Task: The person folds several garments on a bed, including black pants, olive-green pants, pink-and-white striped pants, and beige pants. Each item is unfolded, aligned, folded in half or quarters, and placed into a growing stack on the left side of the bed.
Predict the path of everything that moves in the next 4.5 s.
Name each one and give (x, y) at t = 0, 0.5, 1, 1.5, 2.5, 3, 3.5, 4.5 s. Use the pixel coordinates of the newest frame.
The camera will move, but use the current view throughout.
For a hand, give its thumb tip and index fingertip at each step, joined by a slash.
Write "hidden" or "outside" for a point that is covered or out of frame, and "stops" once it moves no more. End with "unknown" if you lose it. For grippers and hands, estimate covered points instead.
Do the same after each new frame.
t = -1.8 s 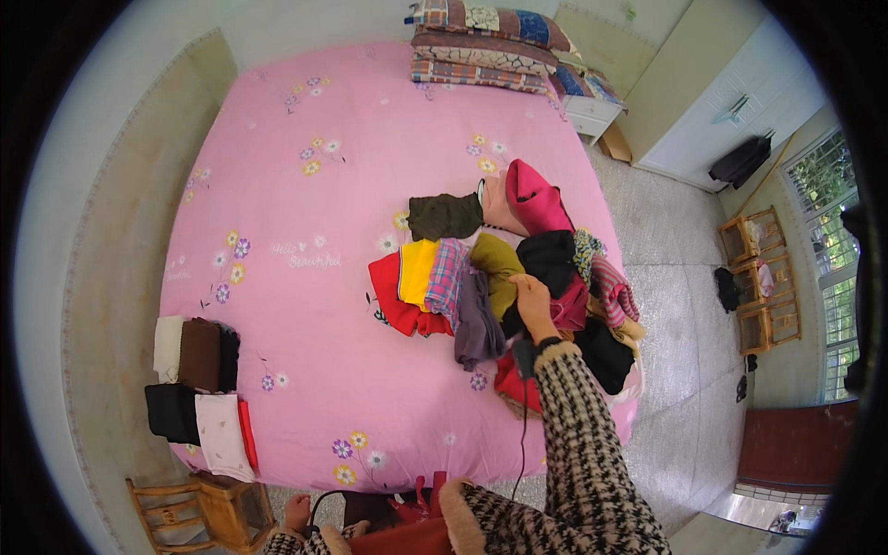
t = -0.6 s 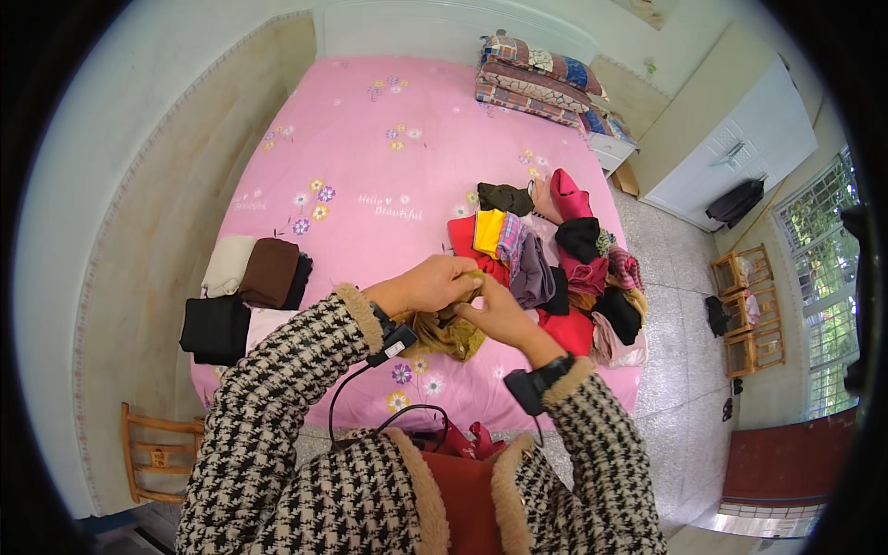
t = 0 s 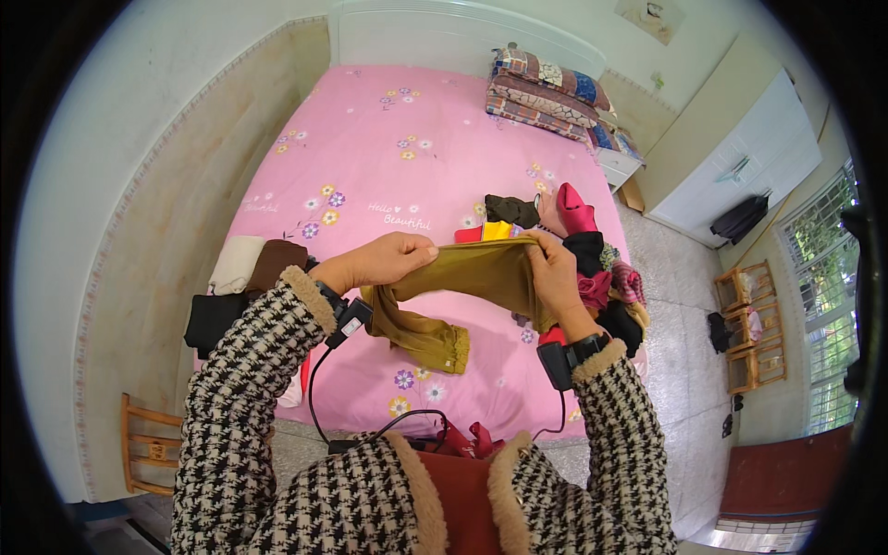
olive-green pants: (465, 273) (472, 286) (496, 282) (537, 295) (438, 301) (421, 335) stops
left hand: (434, 255)/(425, 270) (436, 291)/(436, 296) (448, 339)/(438, 329) (411, 353)/(413, 345) (344, 316)/(346, 313) (359, 367)/(358, 367) (391, 304)/(398, 297) (346, 320)/(353, 317)
right hand: (529, 246)/(524, 236) (539, 215)/(530, 203) (557, 213)/(545, 197) (641, 243)/(635, 234) (541, 373)/(546, 372) (511, 429)/(514, 431) (506, 394)/(509, 388) (449, 438)/(450, 436)

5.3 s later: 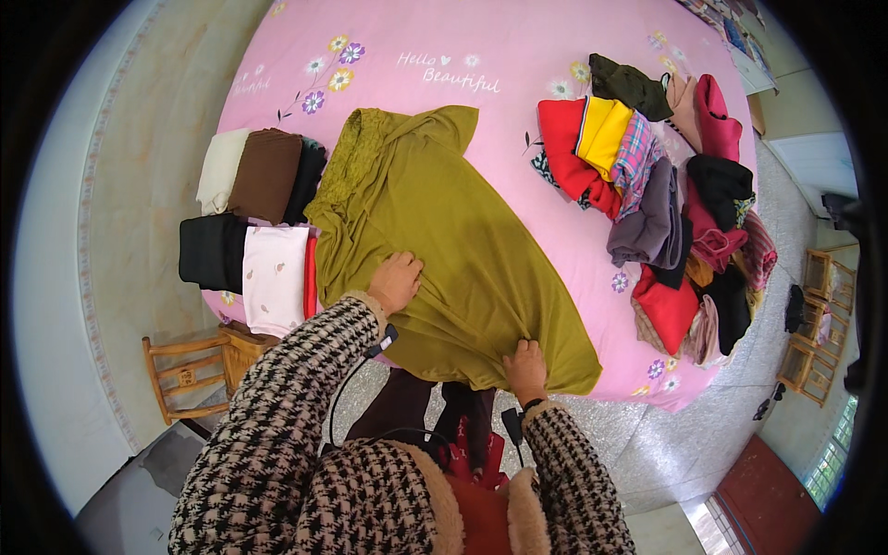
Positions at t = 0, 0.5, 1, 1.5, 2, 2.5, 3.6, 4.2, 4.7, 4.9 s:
olive-green pants: (444, 250) (443, 249) (458, 243) (455, 227) (451, 250) (447, 248) (564, 174) (459, 244) (460, 244) (449, 236)
left hand: (416, 279)/(416, 267) (401, 275)/(392, 260) (402, 203)/(396, 196) (352, 125)/(347, 121) (329, 137)/(324, 139) (333, 148)/(329, 146) (335, 29)/(350, 36) (376, 261)/(382, 257) (403, 278)/(403, 278) (427, 287)/(429, 286)
right hand: (507, 357)/(521, 347) (519, 348)/(526, 342) (537, 351)/(541, 344) (585, 337)/(589, 332) (499, 362)/(502, 354) (511, 361)/(516, 356) (838, 390)/(839, 383) (602, 389)/(601, 381) (537, 284)/(546, 266) (509, 236)/(514, 220)

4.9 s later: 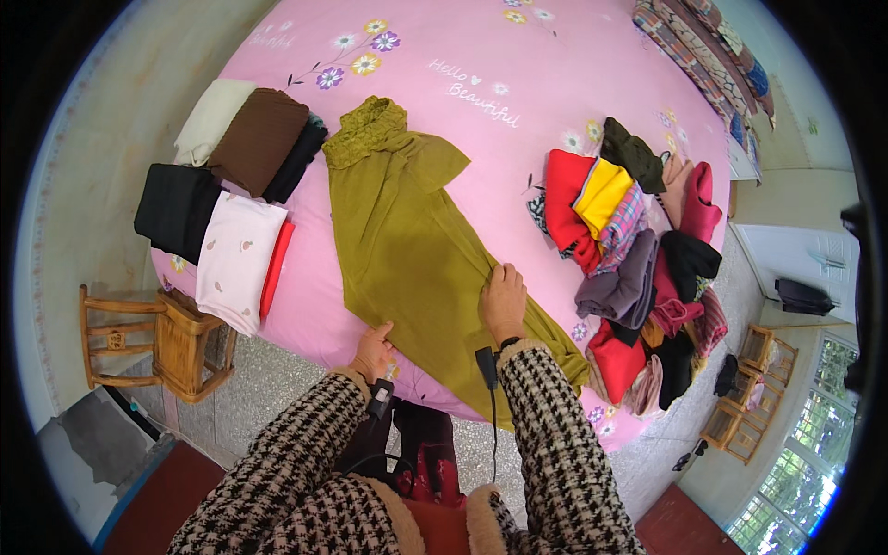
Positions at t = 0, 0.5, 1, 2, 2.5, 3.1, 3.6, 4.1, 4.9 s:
olive-green pants: (423, 271) (428, 270) (424, 272) (590, 333) (573, 306) (533, 143) (469, 193) (422, 277) (424, 287)
left hand: (387, 321)/(387, 320) (395, 328)/(399, 323) (414, 328)/(416, 321) (300, 91)/(427, 95) (373, 35)/(431, 62) outside (304, 244)/(309, 217) (369, 382)/(371, 375) (347, 294)/(338, 292)
right hand: (491, 286)/(501, 270) (504, 271)/(512, 263) (481, 273)/(481, 271) (777, 266)/(758, 247) (756, 294)/(746, 272) (728, 136)/(716, 124) (601, 281)/(602, 250) (477, 374)/(478, 367) (500, 293)/(508, 282)

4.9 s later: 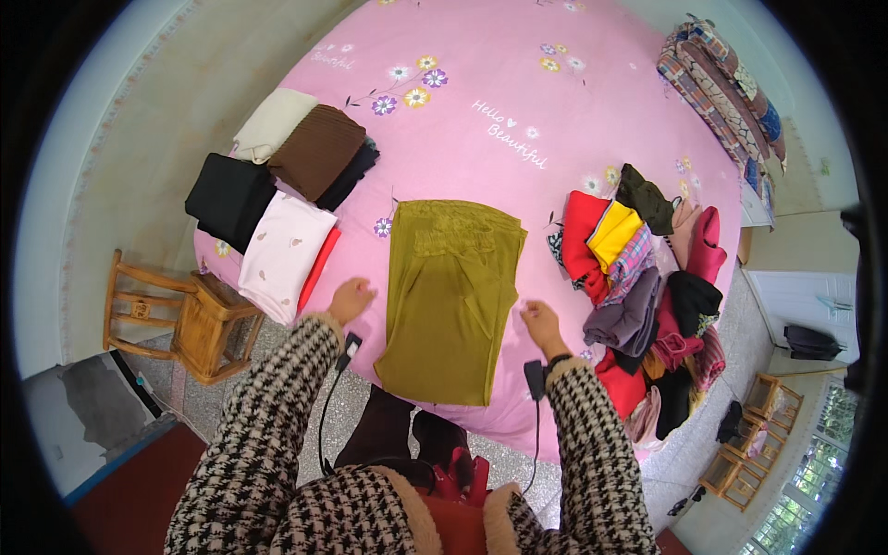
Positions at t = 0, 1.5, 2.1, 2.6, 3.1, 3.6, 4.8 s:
olive-green pants: (448, 298) (446, 338) (442, 342) (441, 334) (451, 341) (444, 350) (423, 353)
left hand: (375, 293)/(367, 291) (386, 345)/(395, 338) (415, 305)/(416, 287) (416, 281)/(414, 276) (397, 338)/(404, 331) (402, 370)/(401, 351) (402, 339)/(426, 334)
right hand: (519, 312)/(527, 304) (488, 357)/(480, 343) (480, 319)/(483, 290) (487, 300)/(489, 285) (493, 351)/(489, 337) (471, 377)/(475, 352) (444, 354)/(450, 336)

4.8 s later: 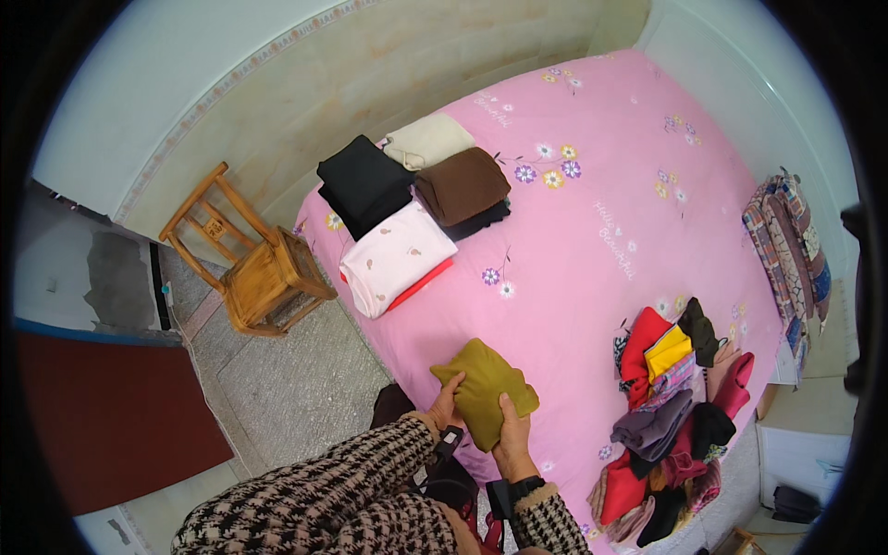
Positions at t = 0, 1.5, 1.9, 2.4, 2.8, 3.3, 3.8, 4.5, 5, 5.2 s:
olive-green pants: (484, 388) (402, 90) (425, 151) (424, 148) (426, 133) stops
left hand: (465, 371)/(484, 377) (397, 90)/(413, 100) (411, 148)/(402, 145) (398, 147)/(391, 150) (420, 160)/(427, 144) (389, 182)/(388, 161) (358, 269)/(357, 261) (401, 376)/(395, 375) (391, 389)/(383, 384) (402, 383)/(395, 379)
right hand: (504, 395)/(511, 384) (479, 294)/(474, 297) (482, 309)/(476, 312) (474, 305)/(467, 309) (469, 308)/(459, 311) (491, 332)/(481, 333) (567, 429)/(558, 429) (672, 488)/(682, 487) (692, 478)/(694, 483) (715, 476)/(716, 481)

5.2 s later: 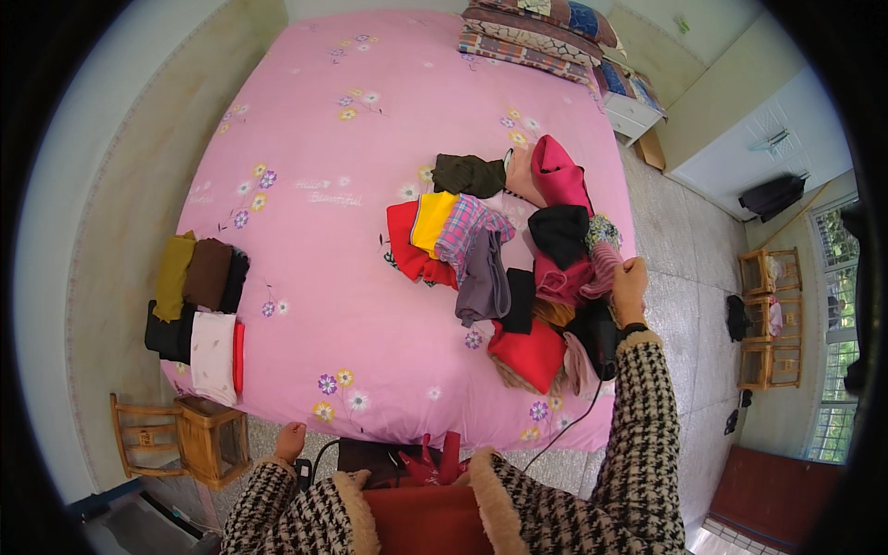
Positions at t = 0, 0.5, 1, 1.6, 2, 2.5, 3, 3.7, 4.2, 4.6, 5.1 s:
pink and gray striped shirt: (605, 269) (627, 244) (335, 367) (219, 419) (222, 437) (270, 381) (277, 302) (349, 398) (191, 111) (320, 276) (369, 374)
left hand: (303, 426)/(302, 427) (307, 350)/(310, 348) (349, 325)/(333, 270) (260, 292)/(274, 282) (257, 311)/(279, 308) (258, 310)/(264, 302) (143, 226)/(145, 206) (242, 358)/(245, 352) unknown
right hand: (620, 265)/(627, 268) (732, 181)/(743, 198) (481, 65)/(530, 86) (285, 368)/(291, 255) (253, 305)/(229, 281) (682, 251)/(633, 163) (683, 247)/(667, 223) (511, 353)/(505, 347) (668, 51)/(642, 27) (491, 319)/(480, 305) (485, 445)/(483, 438)

